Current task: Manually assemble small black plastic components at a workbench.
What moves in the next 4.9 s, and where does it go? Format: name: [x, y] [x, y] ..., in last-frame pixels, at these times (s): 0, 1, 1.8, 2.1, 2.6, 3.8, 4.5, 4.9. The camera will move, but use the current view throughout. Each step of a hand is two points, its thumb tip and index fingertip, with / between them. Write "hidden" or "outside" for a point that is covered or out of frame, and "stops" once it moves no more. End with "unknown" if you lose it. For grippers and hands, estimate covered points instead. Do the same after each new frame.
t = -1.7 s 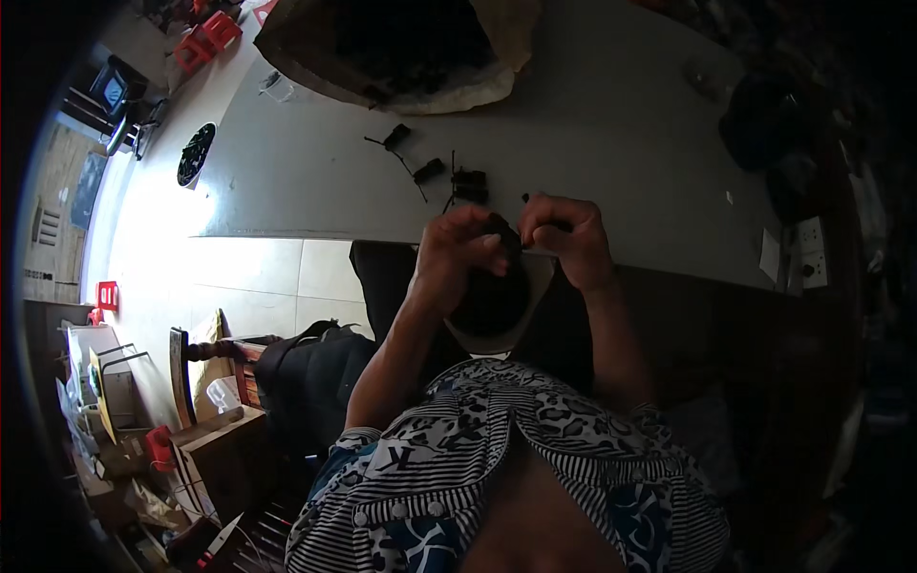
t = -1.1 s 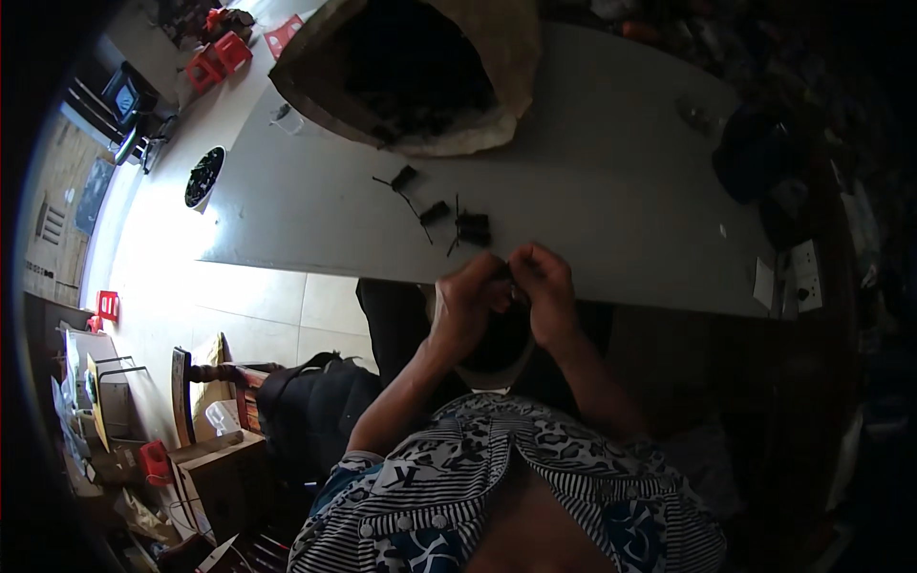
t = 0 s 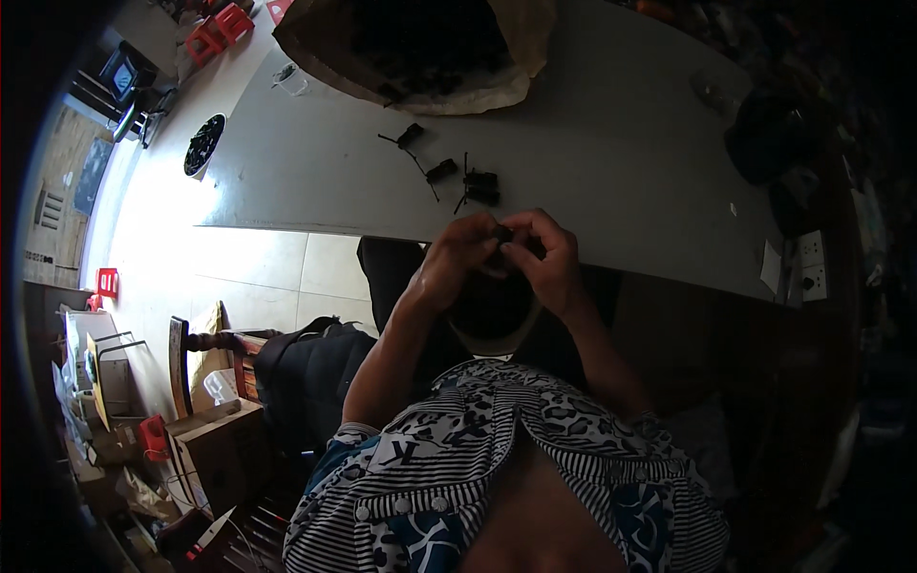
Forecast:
small black plastic part: [504, 235] [518, 257] [517, 269] [515, 263] [503, 261] [505, 261] hidden hidden
left hand: [496, 238]/[499, 242] [492, 275]/[494, 260] [492, 274]/[489, 268] [502, 262]/[492, 264] [501, 254]/[491, 259] [509, 276]/[501, 260] [478, 245]/[483, 239] [470, 202]/[470, 196]
right hand: [509, 247]/[508, 229] [530, 243]/[507, 226] [510, 277]/[509, 260] [507, 276]/[506, 260] [503, 270]/[505, 256] [519, 239]/[515, 257] [490, 196]/[502, 188] [485, 204]/[490, 189]

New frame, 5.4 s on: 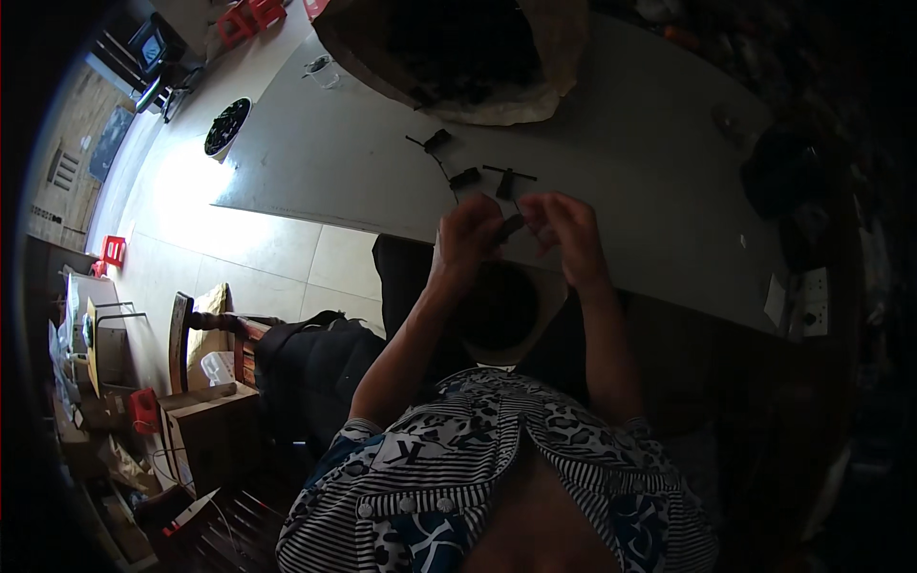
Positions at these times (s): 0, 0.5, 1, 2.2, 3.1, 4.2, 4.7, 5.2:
small black plastic part: [509, 226] [523, 248] [522, 237] [510, 234] hidden hidden hidden hidden
small black plastic part: [506, 183] [506, 183] [506, 183] [506, 183] [505, 183] [516, 232] [522, 241] [524, 228]
left hand: [495, 216]/[496, 220] [506, 244]/[511, 234] [509, 240]/[515, 232] [508, 240]/[509, 243] [489, 261]/[490, 266] [511, 242]/[513, 232] [510, 246]/[511, 236] [522, 248]/[520, 236]
right hand: [534, 215]/[525, 209] [534, 236]/[537, 233] [532, 231]/[534, 229] [528, 231]/[522, 224] [510, 176]/[519, 176] [520, 225]/[524, 230] [530, 220]/[525, 238] [538, 218]/[527, 236]

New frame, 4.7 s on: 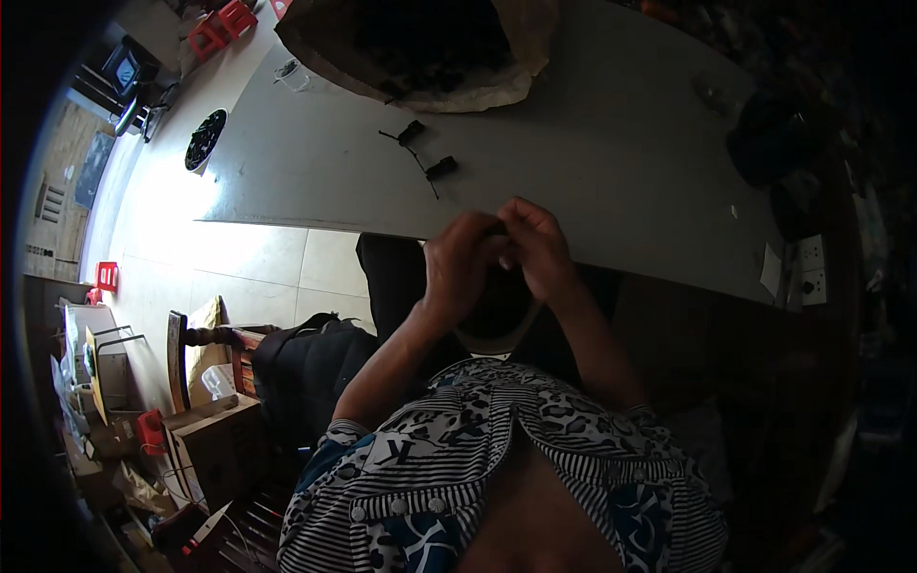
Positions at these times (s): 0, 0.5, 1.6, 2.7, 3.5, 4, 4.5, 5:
small black plastic part: [441, 168] [441, 168] [433, 166] [490, 213] [492, 211] [478, 229] hidden hidden
small black plastic part: [410, 133] [410, 133] [410, 133] [410, 133] [410, 133] [410, 133] [410, 133] [438, 145]
left hand: [489, 235]/[489, 225] [502, 236]/[500, 223] [479, 267]/[482, 260] [484, 225]/[478, 213] [490, 227]/[487, 214] [475, 226]/[474, 238] [450, 187]/[440, 190] [442, 153]/[442, 151]
right hand: [508, 207]/[504, 226] [516, 204]/[507, 223] [429, 172]/[441, 163] [494, 206]/[496, 215] [505, 197]/[496, 217] [478, 245]/[483, 229] [488, 284]/[500, 271] [486, 242]/[485, 232]

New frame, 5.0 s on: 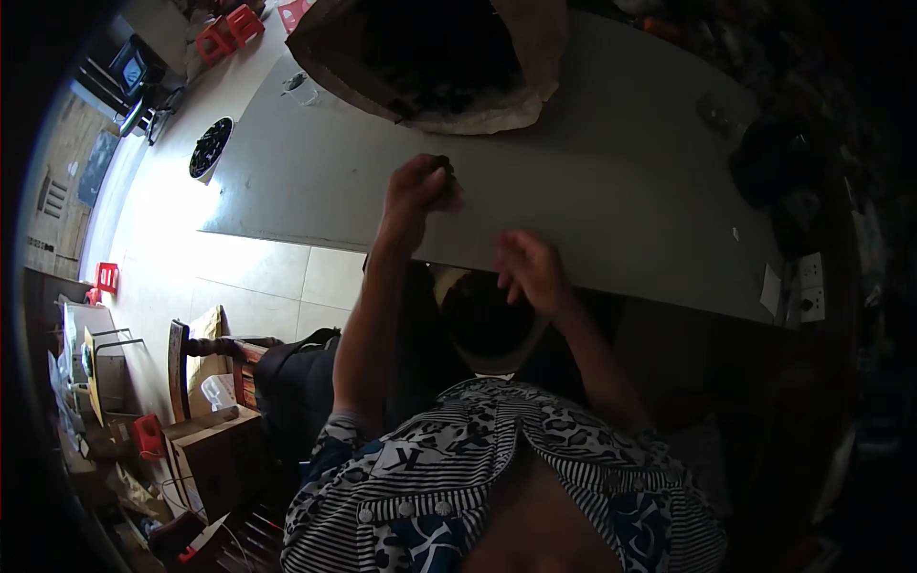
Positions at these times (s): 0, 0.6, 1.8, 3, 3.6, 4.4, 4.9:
small black plastic part: [444, 169] [497, 243] [515, 230] [487, 278] hidden hidden hidden
bunch of black plastic parts: hidden hidden hidden hidden [460, 98] [497, 173] [482, 175]
left hand: [447, 177]/[447, 174] [484, 245]/[487, 224] [493, 241]/[495, 214] [480, 256]/[480, 265] [445, 93]/[431, 81] [481, 179]/[474, 148] [489, 205]/[498, 188]
right hand: [491, 266]/[490, 256] [510, 239]/[516, 234] [528, 210]/[519, 226] [494, 289]/[500, 269] [478, 101]/[482, 77] [532, 191]/[536, 165] [602, 186]/[596, 188]

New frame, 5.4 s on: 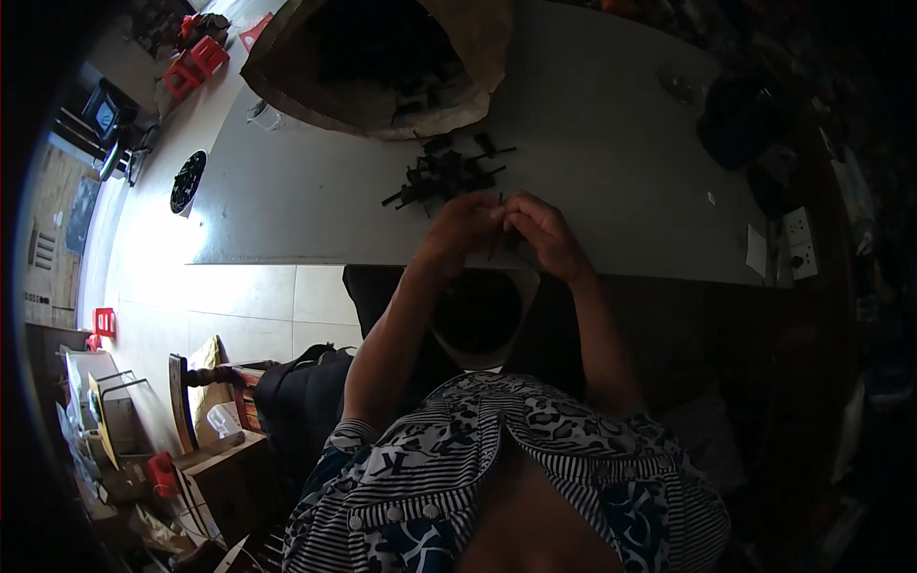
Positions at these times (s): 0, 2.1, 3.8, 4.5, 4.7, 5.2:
small black plastic part: [503, 219] [499, 250] [496, 241] [484, 249] [476, 250] [479, 229]
left hand: [495, 206]/[504, 210] [493, 233]/[480, 241] [480, 229]/[471, 232] [472, 235]/[462, 241] [469, 229]/[463, 243] [477, 241]/[472, 239]
right hand: [515, 214]/[514, 229] [499, 253]/[497, 242] [486, 255]/[493, 243] [471, 258]/[483, 248] [473, 255]/[483, 251] [504, 246]/[499, 216]

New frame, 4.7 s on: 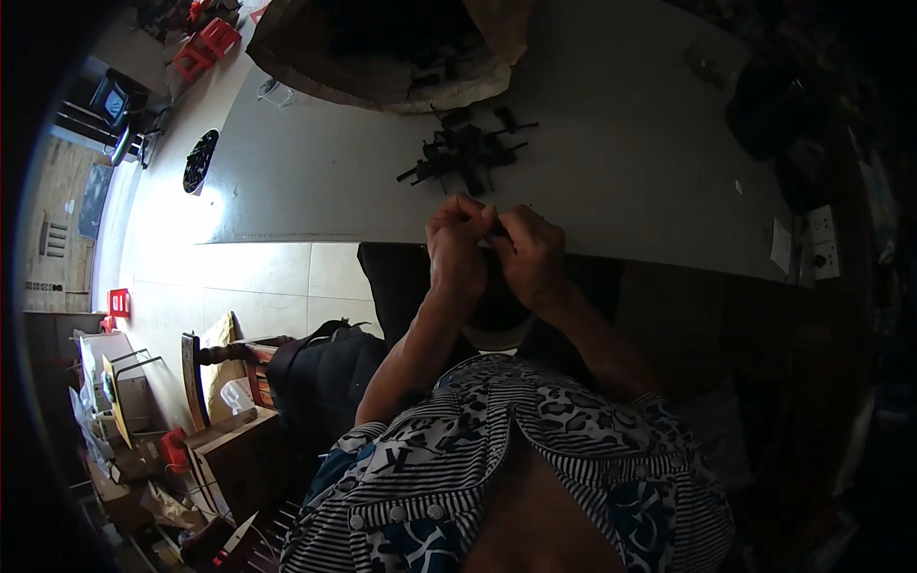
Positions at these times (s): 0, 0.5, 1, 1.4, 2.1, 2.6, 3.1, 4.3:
small black plastic part: [496, 228] [500, 206] [505, 229] [503, 233] hidden hidden hidden hidden
small black plastic part: hidden hidden hidden hidden [559, 258] [521, 253] [515, 240] [514, 248]
left hand: [489, 206]/[482, 221] [497, 219]/[492, 216] [493, 226]/[495, 213] [500, 246]/[499, 232] [490, 281]/[488, 254] [512, 267]/[513, 245] [495, 239]/[504, 236] [503, 232]/[487, 246]
right hand: [492, 233]/[503, 229] [525, 225]/[521, 193] [529, 228]/[527, 224] [512, 232]/[514, 233] [559, 214]/[541, 219] [522, 218]/[514, 231] [530, 235]/[517, 217] [502, 253]/[509, 242]

